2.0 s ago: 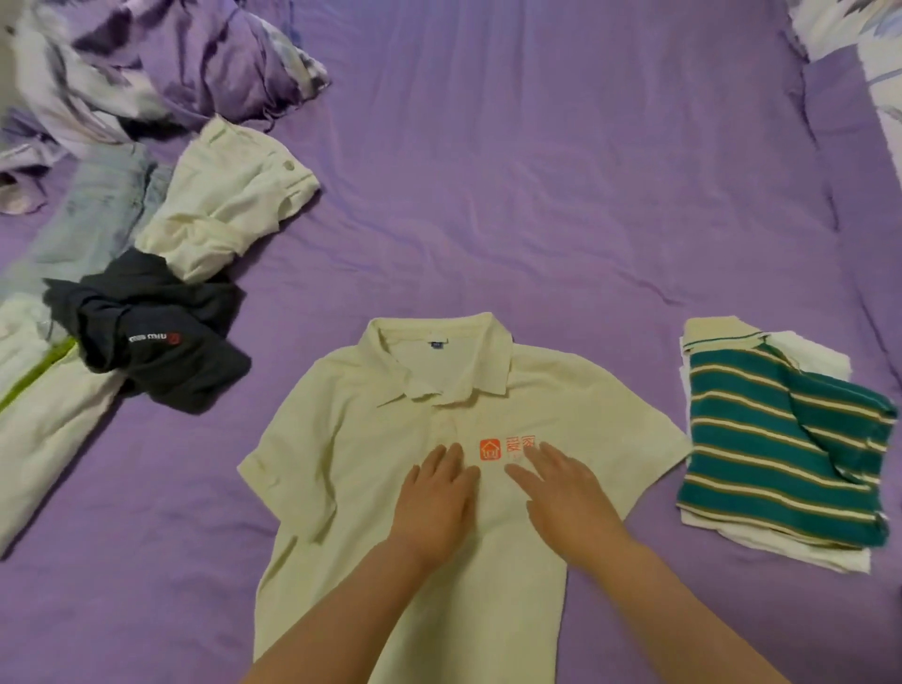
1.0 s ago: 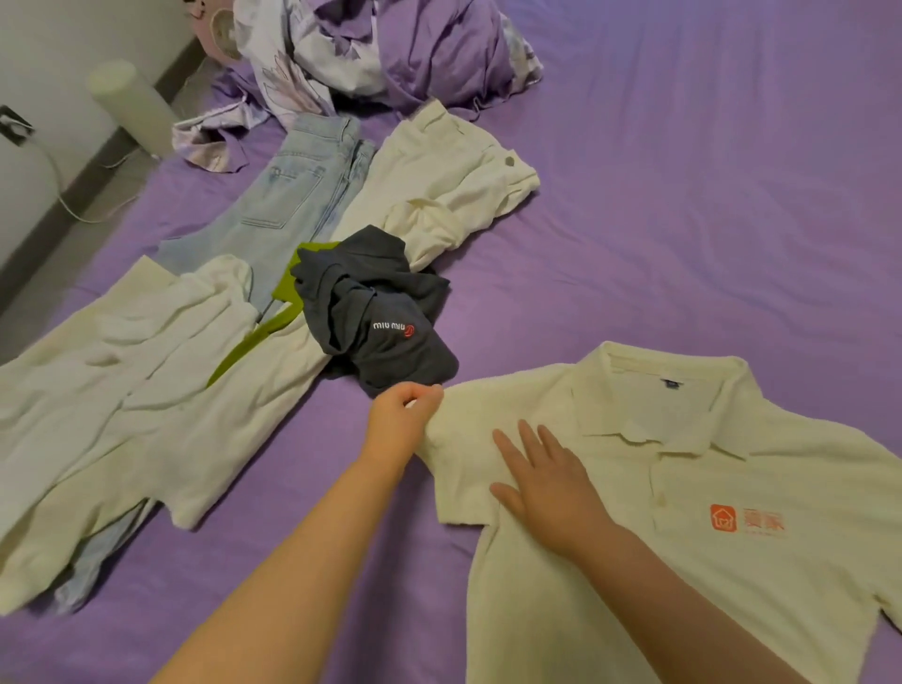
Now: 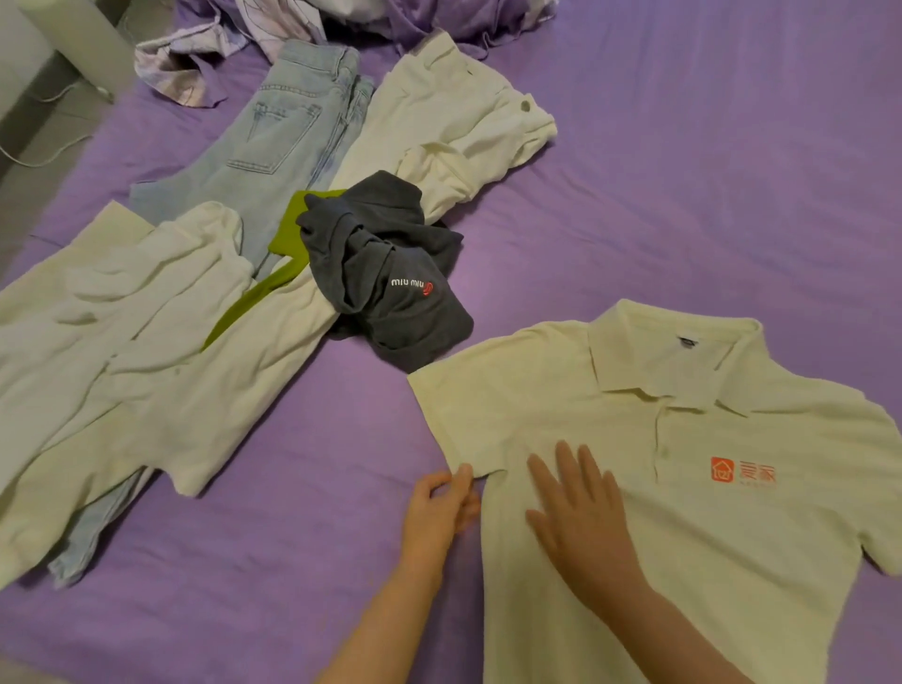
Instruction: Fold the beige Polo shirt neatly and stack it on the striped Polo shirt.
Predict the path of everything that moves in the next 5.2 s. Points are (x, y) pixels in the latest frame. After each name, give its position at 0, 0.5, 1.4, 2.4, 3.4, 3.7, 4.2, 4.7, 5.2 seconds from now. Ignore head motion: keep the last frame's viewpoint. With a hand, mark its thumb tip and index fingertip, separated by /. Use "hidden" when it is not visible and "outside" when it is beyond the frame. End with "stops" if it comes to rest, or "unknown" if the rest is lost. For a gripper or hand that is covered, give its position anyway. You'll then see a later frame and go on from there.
beige polo shirt with orange logo: (662, 543) (654, 547) (653, 563) (657, 569) (644, 610) (658, 643) (650, 638) (649, 612) (654, 624)
left hand: (470, 468)/(461, 477) (500, 587)/(500, 612) outside outside outside outside outside outside outside
right hand: (531, 510)/(535, 469) (558, 628)/(559, 561) outside outside outside outside outside outside outside

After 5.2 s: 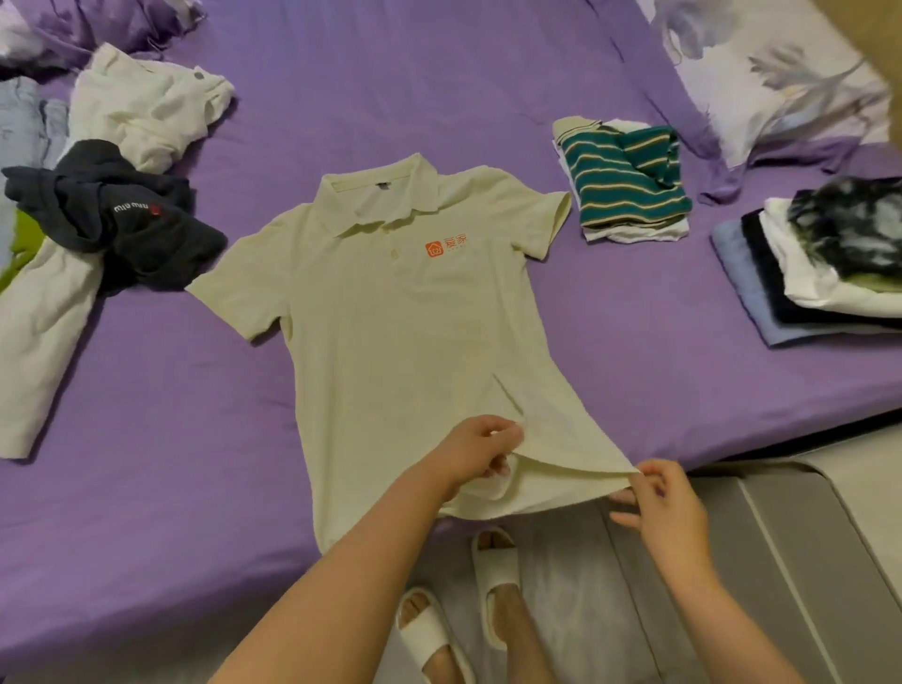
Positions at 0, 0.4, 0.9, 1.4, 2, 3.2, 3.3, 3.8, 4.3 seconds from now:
beige polo shirt with orange logo: (416, 346) (419, 344) (419, 344) (434, 352) (446, 349) (424, 343) (424, 343) (408, 329) (413, 306)
left hand: (520, 428)/(524, 437) (464, 465)/(476, 459) (474, 486)/(476, 483) (373, 519)/(330, 501) (366, 526)/(363, 518) (411, 364)/(409, 361) (434, 329)/(431, 330) (491, 216)/(490, 216) (482, 163)/(502, 186)
right hand: (634, 471)/(631, 469) (588, 462)/(582, 452) (594, 465)/(597, 459) (524, 485)/(499, 449) (466, 491)/(449, 462) (501, 328)/(495, 312) (517, 295)/(516, 281) (531, 220)/(551, 223) (525, 190)/(520, 183)

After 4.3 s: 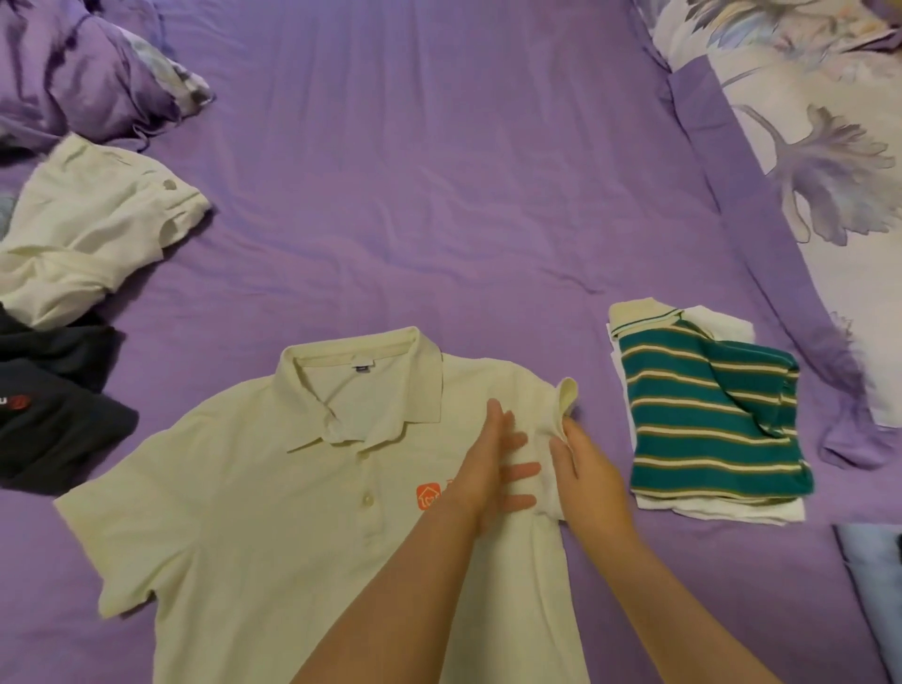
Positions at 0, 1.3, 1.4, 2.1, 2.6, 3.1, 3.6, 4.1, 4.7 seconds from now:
beige polo shirt with orange logo: (359, 578) (387, 577) (371, 582) (384, 558) (379, 548) (389, 474) (398, 504) stops
left hand: (493, 395)/(523, 415) (130, 516)/(131, 509) (142, 506)/(142, 488) (268, 429)/(257, 354) (269, 385)/(265, 397) (280, 305)/(269, 286) (341, 537)/(343, 497) outside outside
right hand: (555, 434)/(551, 408) (216, 518)/(216, 455) (232, 502)/(230, 449) (450, 405)/(440, 340) (452, 385)/(454, 382) (441, 321)/(449, 273) (411, 528)/(423, 498) outside outside

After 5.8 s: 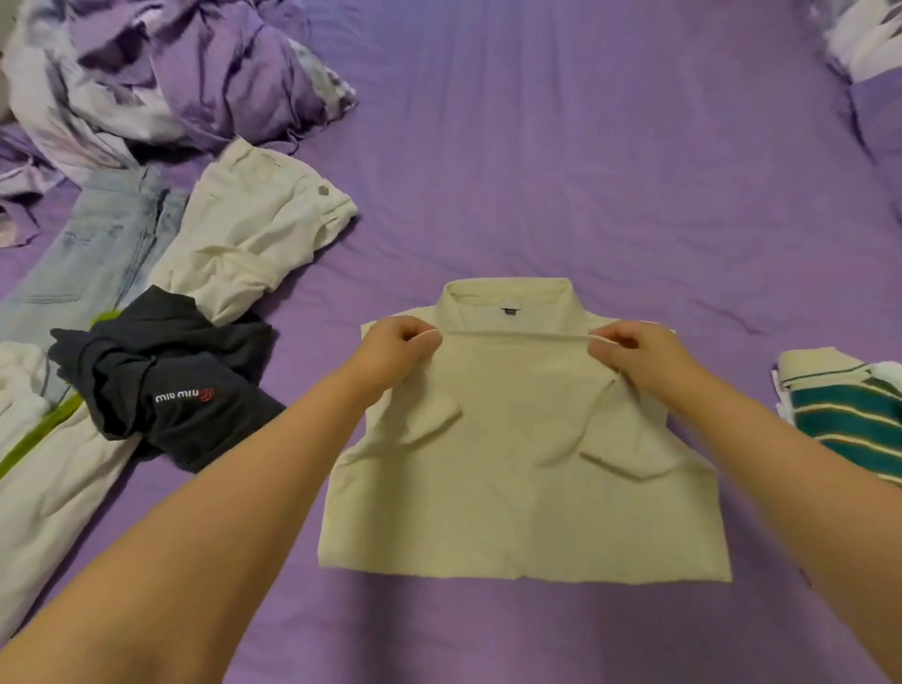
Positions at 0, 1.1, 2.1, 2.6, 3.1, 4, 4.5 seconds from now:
beige polo shirt with orange logo: (521, 444) (517, 434) (457, 408) (462, 405) (446, 408) (476, 646) (474, 544)
left hand: (438, 334)/(436, 349) (467, 366)/(456, 325) (341, 328)/(395, 342) (386, 441)/(370, 431) (379, 477)/(349, 464) outside (370, 533)/(397, 541)
right hand: (586, 342)/(581, 343) (644, 380)/(687, 339) (369, 397)/(385, 327) (468, 438)/(458, 411) (482, 485)/(496, 473) outside (542, 524)/(541, 497)

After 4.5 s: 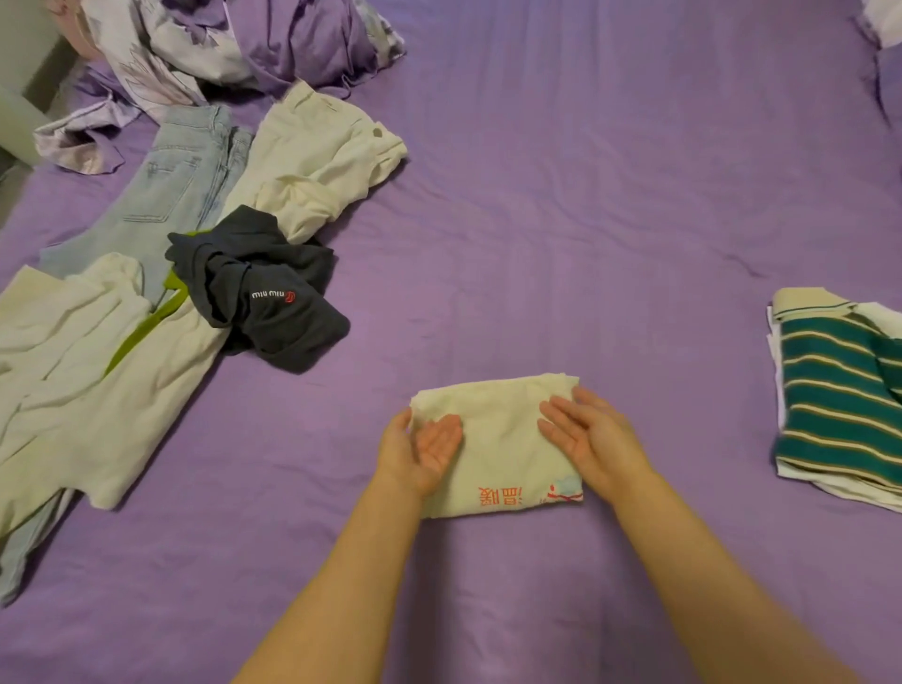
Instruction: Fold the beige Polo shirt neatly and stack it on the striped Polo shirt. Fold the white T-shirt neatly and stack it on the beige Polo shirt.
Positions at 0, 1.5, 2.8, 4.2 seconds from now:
beige polo shirt with orange logo: (498, 444) (541, 443) (832, 397) hidden
left hand: (424, 407)/(446, 413) (497, 402)/(497, 405) (813, 422)/(812, 408) outside
right hand: (563, 403)/(561, 388) (603, 421)/(600, 419) (880, 467)/(862, 463) (10, 663)/(59, 621)

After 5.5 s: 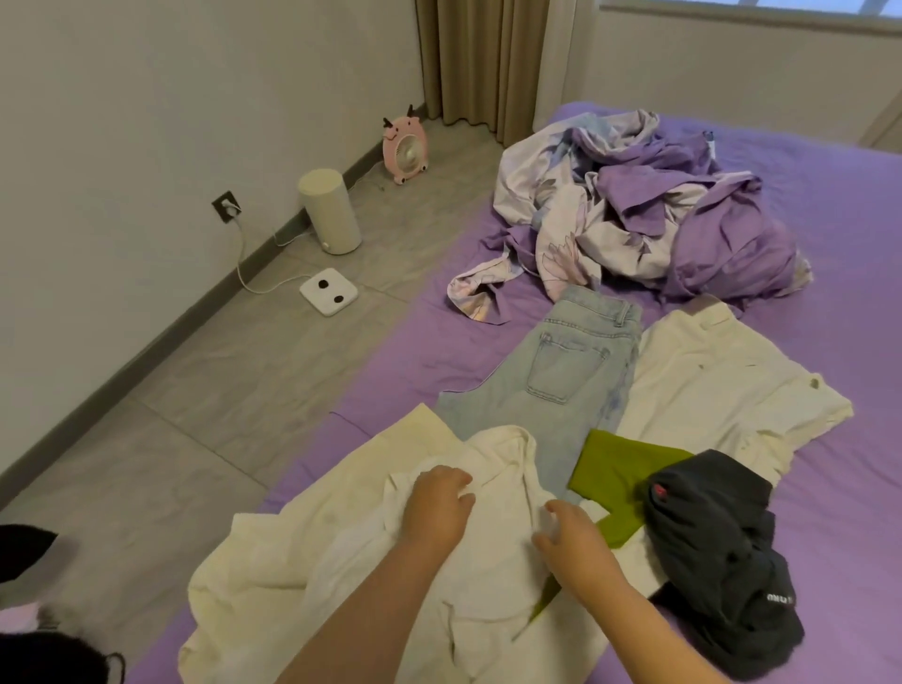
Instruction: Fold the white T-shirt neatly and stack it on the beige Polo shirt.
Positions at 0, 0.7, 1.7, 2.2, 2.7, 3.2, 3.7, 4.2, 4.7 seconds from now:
white T-shirt: (458, 550) (465, 502) outside outside hidden hidden hidden hidden hidden
left hand: (470, 487)/(467, 468) (405, 402)/(413, 414) unknown
right hand: (534, 529)/(542, 507) (612, 448)/(601, 450) unknown

